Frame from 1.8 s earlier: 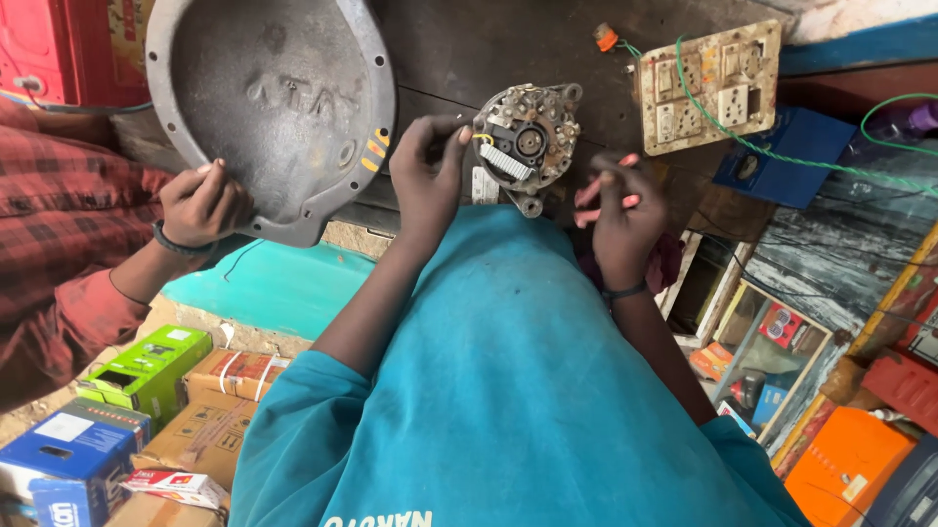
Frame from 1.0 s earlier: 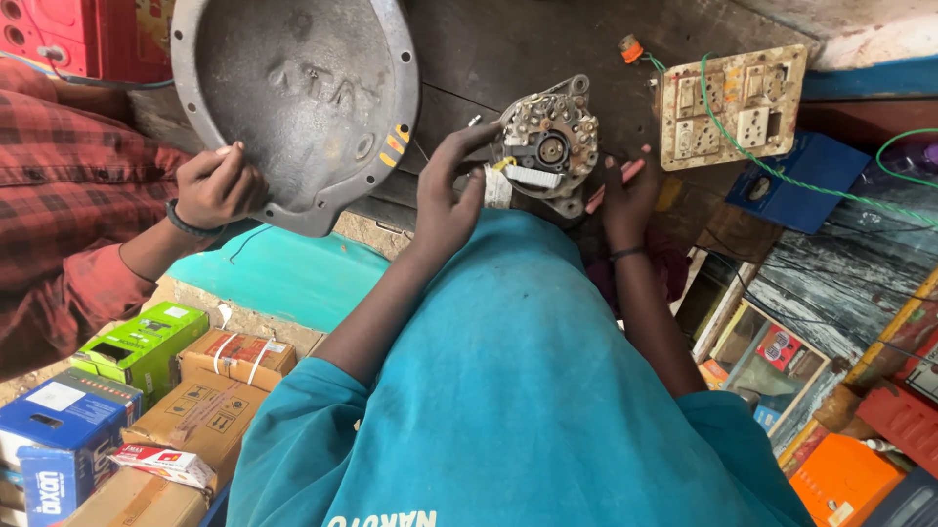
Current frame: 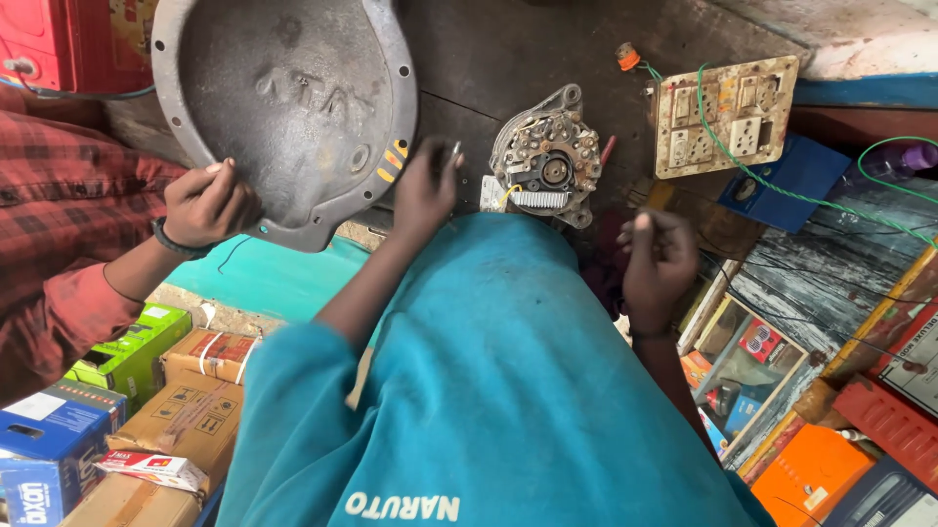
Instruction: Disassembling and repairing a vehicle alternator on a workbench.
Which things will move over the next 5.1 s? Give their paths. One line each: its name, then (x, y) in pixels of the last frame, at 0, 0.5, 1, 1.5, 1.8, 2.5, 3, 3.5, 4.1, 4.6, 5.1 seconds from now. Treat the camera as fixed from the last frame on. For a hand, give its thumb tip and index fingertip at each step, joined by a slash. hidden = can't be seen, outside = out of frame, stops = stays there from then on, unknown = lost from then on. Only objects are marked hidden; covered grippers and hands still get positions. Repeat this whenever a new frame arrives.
silver vehicle alternator: (548, 160) (548, 160) (553, 180) (555, 184) (551, 184) (544, 154) (543, 189) (535, 179) (550, 156) (537, 170) (543, 167)
metal T-handle socket wrench: (453, 154) (442, 163) (543, 197) (543, 173) (540, 188) (514, 179) (521, 210) (592, 210) (561, 237) (574, 186) (542, 205)
left hand: (461, 160)/(452, 145) (441, 146)/(437, 133) (537, 208)/(543, 180) (529, 187)/(547, 168) (530, 199)/(543, 171) (554, 215)/(520, 137) (557, 222)/(547, 154) (545, 224)/(562, 132) (540, 214)/(568, 112) (550, 219)/(562, 121) (539, 212)/(563, 111)
right hand: (644, 214)/(648, 209) (487, 295)/(481, 233) (600, 191)/(598, 171) (556, 175)/(559, 165) (551, 191)/(552, 178) (522, 208)/(541, 192) (509, 185)/(552, 195) (505, 204)/(544, 192) (505, 220)/(531, 188) (547, 167)/(641, 102) (542, 196)/(512, 187)

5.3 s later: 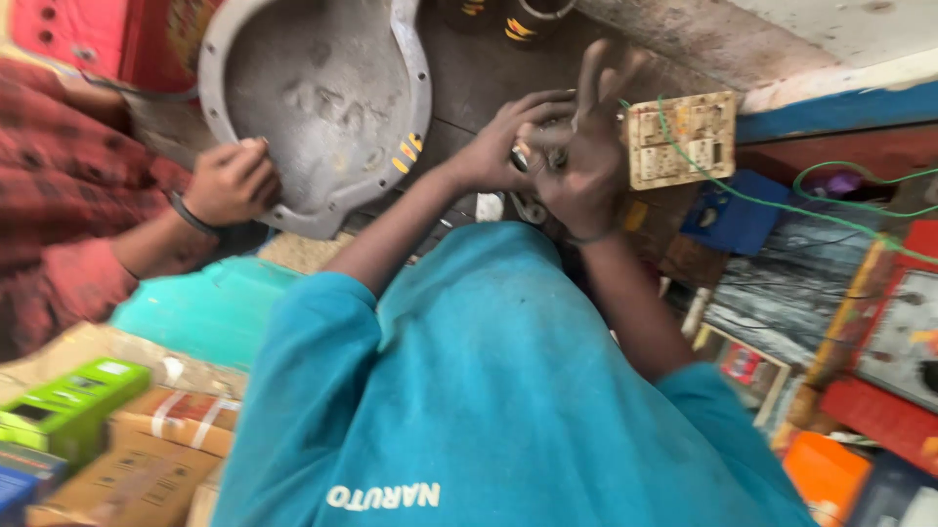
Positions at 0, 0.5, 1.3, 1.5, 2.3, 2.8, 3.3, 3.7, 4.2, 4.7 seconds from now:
silver vehicle alternator: (539, 155) (554, 161) (544, 168) (549, 169) (560, 164) (561, 167) (561, 162) (552, 162) (565, 170) (580, 162)
metal T-handle socket wrench: (560, 129) (576, 115) (530, 152) (556, 150) (573, 172) (591, 197) (593, 171) (550, 155) (610, 201) (624, 186)
left hand: (547, 189)/(568, 105) (557, 194)/(573, 124) (550, 213)/(543, 155) (553, 213)/(549, 156) (556, 211)/(569, 161) (559, 211)/(574, 159) (560, 210)/(568, 158) (563, 213)/(566, 160) (570, 216)/(584, 165) (574, 181)/(587, 167)
right hand: (525, 161)/(528, 155) (610, 111)/(603, 66) (547, 155)/(550, 146) (554, 163)/(559, 153) (601, 178)/(576, 163) (569, 186)/(571, 194) (637, 117)/(602, 124) (559, 179)/(536, 164) (582, 188)/(583, 152) (606, 198)/(641, 141)

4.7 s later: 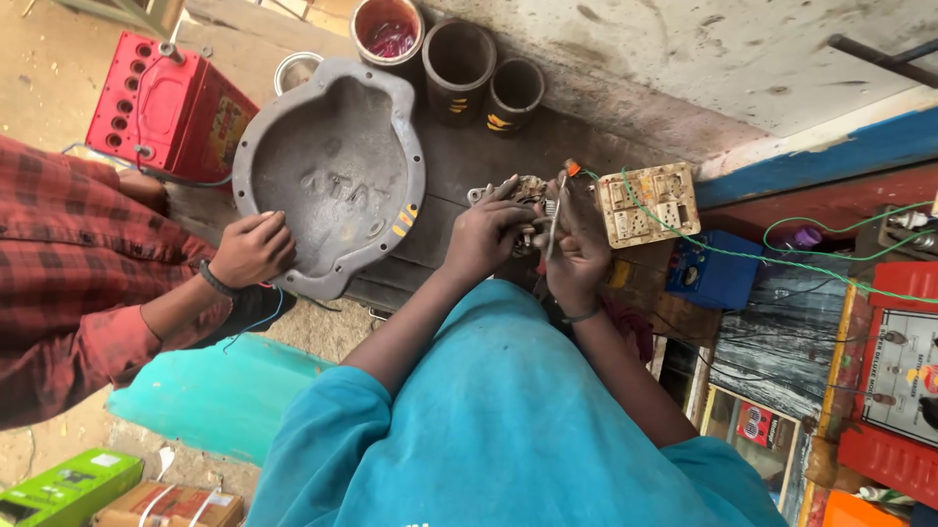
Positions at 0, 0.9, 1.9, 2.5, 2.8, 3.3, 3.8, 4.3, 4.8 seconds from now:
silver vehicle alternator: (525, 209) (521, 208) (508, 203) (496, 210) (502, 198) (500, 196) (503, 197) (513, 200) (522, 200)
metal T-handle socket wrench: (555, 220) (513, 240) (528, 209) (508, 207) (522, 192) (528, 205) (554, 238) (532, 219) (554, 218)
left hand: (522, 226)/(531, 213) (512, 231)/(514, 213) (509, 227)/(514, 212) (517, 232)/(514, 215) (512, 231)/(513, 219) (518, 224)/(516, 207) (517, 229)/(518, 215) (520, 229)/(525, 208) (528, 224)/(540, 207)
right hand: (542, 230)/(565, 183) (511, 233)/(504, 225) (578, 184)/(549, 200) (500, 207)/(511, 204) (495, 208)/(506, 205) (585, 167)/(546, 192) (498, 208)/(537, 212) (548, 221)/(534, 204) (547, 223)/(548, 204)

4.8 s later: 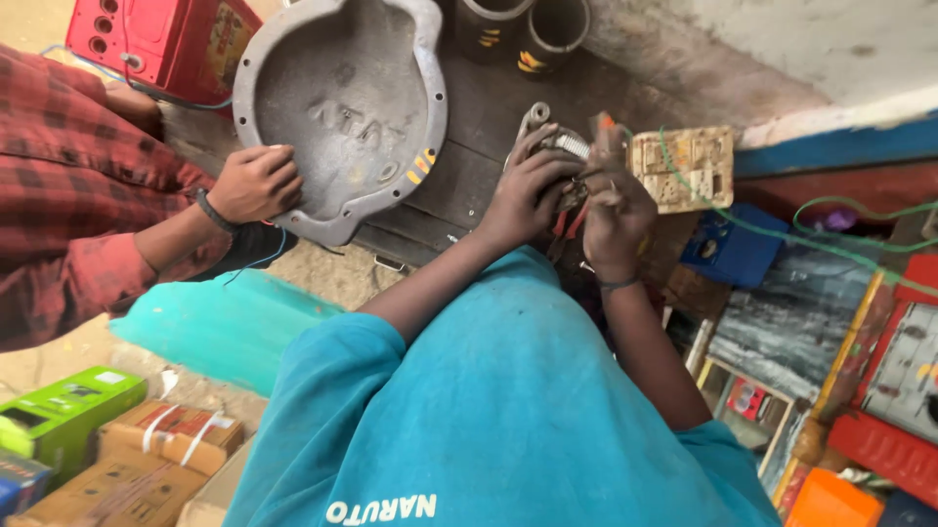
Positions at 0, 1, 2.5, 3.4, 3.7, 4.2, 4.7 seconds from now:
metal T-handle socket wrench: (592, 181) (579, 192) (578, 176) (538, 175) (502, 150) (466, 161) (431, 105)
left hand: (561, 185)/(576, 167) (564, 193)/(571, 165) (569, 186)/(563, 169) (572, 195)/(562, 177) (555, 180)/(549, 169) (507, 174)/(502, 166) (439, 134)/(443, 130)
right hand: (584, 188)/(587, 165) (550, 202)/(544, 178) (565, 182)/(570, 171) (601, 174)/(594, 170) (609, 173)/(602, 166) (583, 198)/(580, 176) (583, 208)/(571, 185)

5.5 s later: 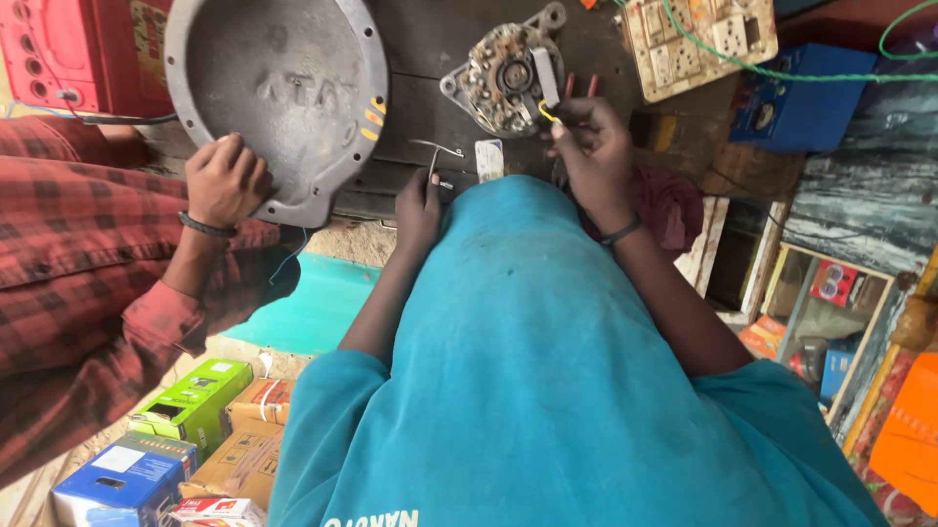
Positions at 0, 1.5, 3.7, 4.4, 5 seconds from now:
silver vehicle alternator: (509, 79) (509, 142) hidden (507, 108) (507, 108)
red-handled pliers: (580, 91) (596, 168) (580, 178) (576, 169) (587, 166)
metal T-handle socket wrench: (434, 157) (448, 215) hidden (424, 131) (498, 221)
left hand: (432, 173)/(431, 169) (529, 196)/(524, 170) unknown
right hand: (560, 126)/(566, 102) (579, 195)/(564, 183) (580, 205)/(582, 186) (590, 199)/(587, 187) (563, 218)/(561, 181)

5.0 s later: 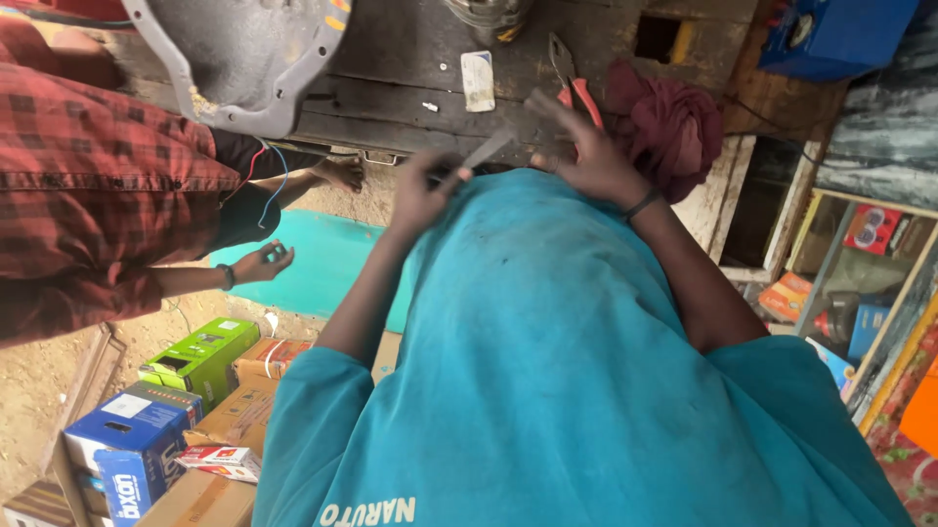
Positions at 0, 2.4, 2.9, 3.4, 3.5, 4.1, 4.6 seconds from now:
silver vehicle alternator: (491, 15) hidden hidden (526, 16) (523, 4) outside (487, 2)
metal T-handle socket wrench: (478, 158) (534, 85) (549, 81) (542, 75) (546, 88) (538, 55) (588, 55)
right hand: (543, 149)/(542, 104) (554, 109)/(514, 88) (571, 82)/(530, 65) (551, 100)/(549, 47) (552, 101)/(549, 46) (553, 98)/(549, 22) (566, 65)/(581, 32)

